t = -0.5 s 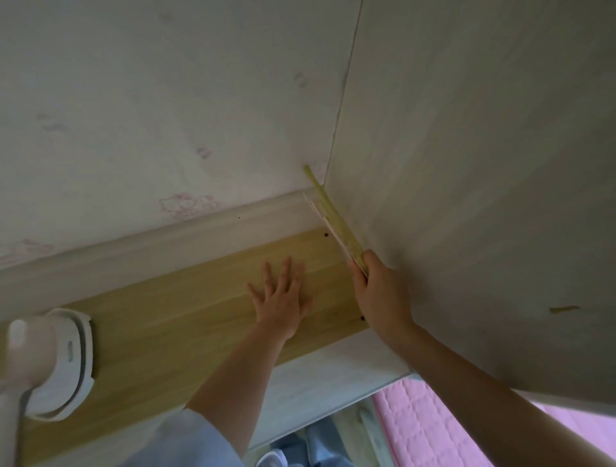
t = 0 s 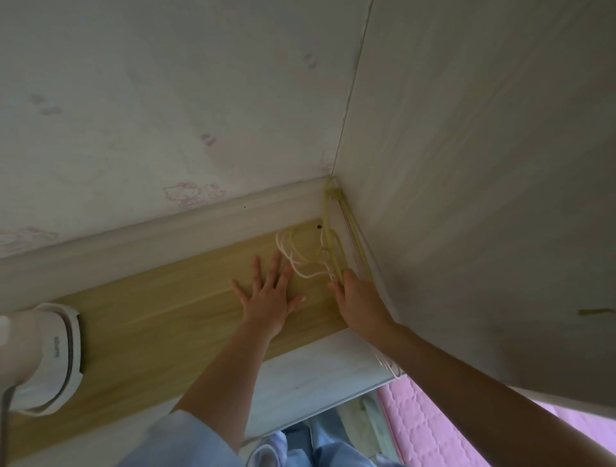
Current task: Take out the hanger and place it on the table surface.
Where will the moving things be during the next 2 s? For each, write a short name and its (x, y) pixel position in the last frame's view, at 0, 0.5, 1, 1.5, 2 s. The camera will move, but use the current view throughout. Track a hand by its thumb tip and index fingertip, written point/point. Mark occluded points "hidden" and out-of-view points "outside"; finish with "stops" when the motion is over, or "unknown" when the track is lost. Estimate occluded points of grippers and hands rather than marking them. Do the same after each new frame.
bunch of yellow and pink hangers: (345, 264) (339, 268) (335, 266) (336, 269) (335, 277)
left hand: (305, 292)/(287, 257) (300, 296)/(282, 258) (301, 304)/(298, 272) (290, 297)/(290, 276) (263, 312)/(275, 279)
right hand: (330, 281)/(340, 285) (330, 292)/(335, 294) (329, 293)/(334, 290) (339, 300)/(341, 292) (350, 319)/(345, 302)

